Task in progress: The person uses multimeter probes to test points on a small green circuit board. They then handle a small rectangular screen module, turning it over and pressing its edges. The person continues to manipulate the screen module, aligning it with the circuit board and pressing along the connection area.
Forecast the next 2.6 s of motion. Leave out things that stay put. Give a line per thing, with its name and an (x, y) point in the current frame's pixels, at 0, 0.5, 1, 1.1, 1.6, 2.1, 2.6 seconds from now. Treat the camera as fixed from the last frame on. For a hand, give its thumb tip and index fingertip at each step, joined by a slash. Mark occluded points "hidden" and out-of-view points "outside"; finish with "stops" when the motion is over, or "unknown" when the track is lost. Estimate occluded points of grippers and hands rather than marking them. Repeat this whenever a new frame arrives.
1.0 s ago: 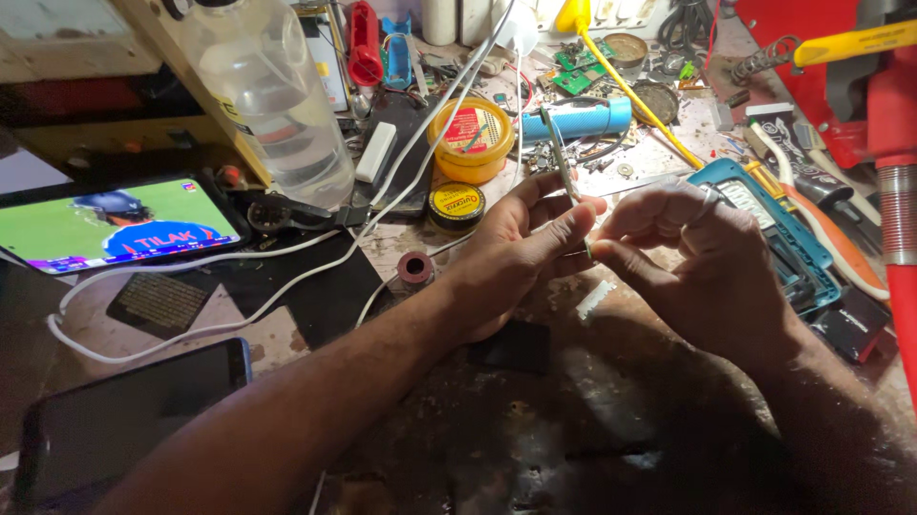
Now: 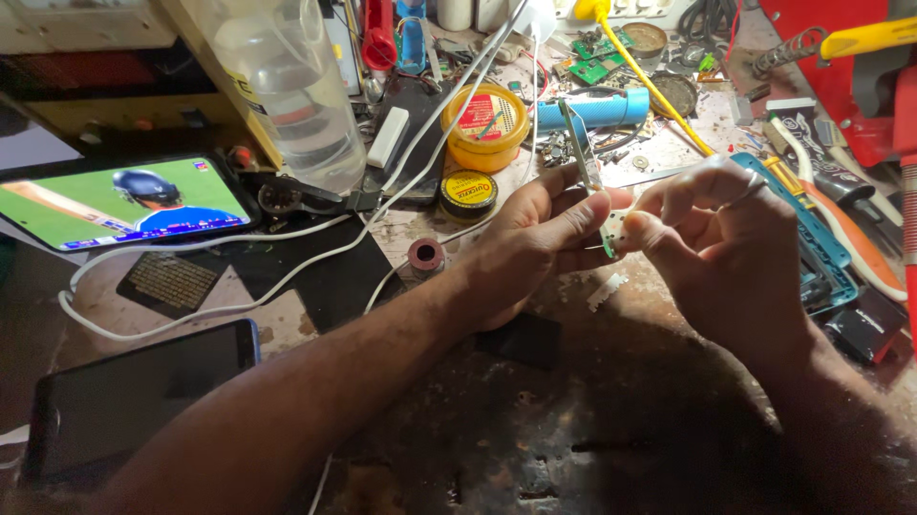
left hand: (600, 196)/(619, 184) (601, 223)/(605, 186) (596, 222)/(606, 199) (602, 227)/(613, 202) (600, 214)/(600, 165) (602, 210)/(606, 168) (606, 218)/(603, 161)
right hand: (636, 221)/(666, 224) (629, 226)/(640, 217) (611, 249)/(609, 193) (608, 259)/(607, 201) (616, 233)/(619, 213) (607, 216)/(619, 209) (623, 213)/(630, 205)

